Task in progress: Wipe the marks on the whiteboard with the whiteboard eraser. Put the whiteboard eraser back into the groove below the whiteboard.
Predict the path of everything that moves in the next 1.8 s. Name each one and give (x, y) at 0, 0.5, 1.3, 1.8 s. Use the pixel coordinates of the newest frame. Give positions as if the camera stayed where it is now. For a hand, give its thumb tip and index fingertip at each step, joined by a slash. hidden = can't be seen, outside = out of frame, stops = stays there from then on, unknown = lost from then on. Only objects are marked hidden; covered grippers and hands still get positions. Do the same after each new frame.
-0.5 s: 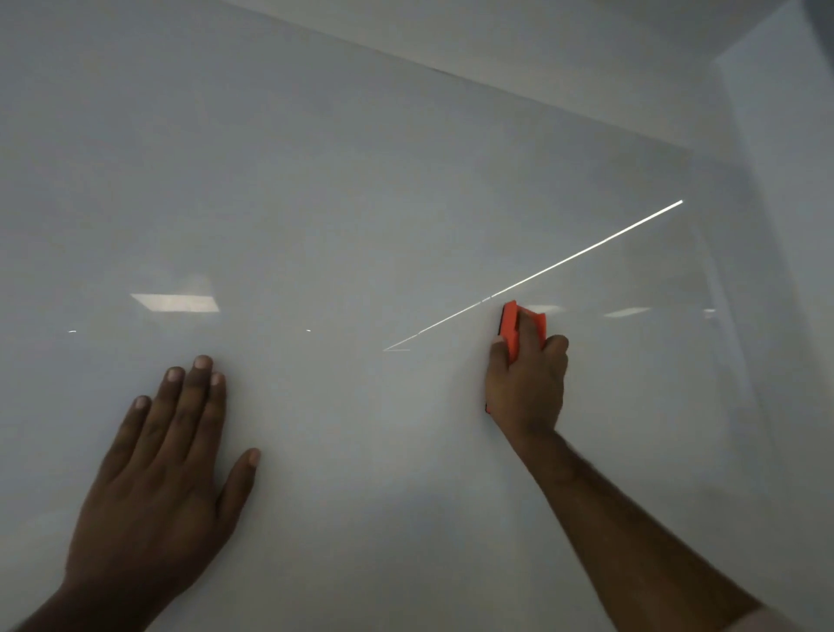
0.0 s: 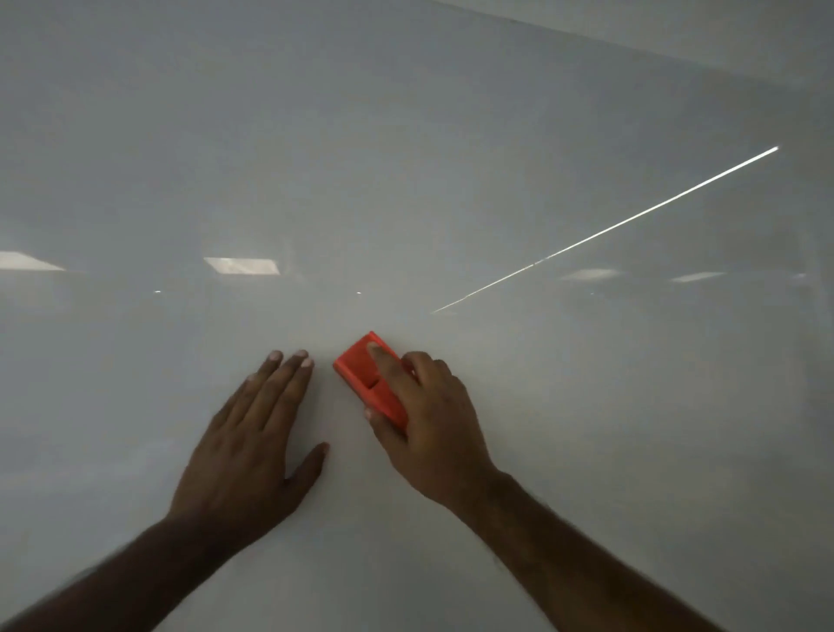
red whiteboard eraser: (386, 388) (255, 608) outside outside
left hand: (324, 441)/(300, 362) outside/(226, 577) outside outside
right hand: (367, 404)/(377, 340) outside/(245, 574) outside outside

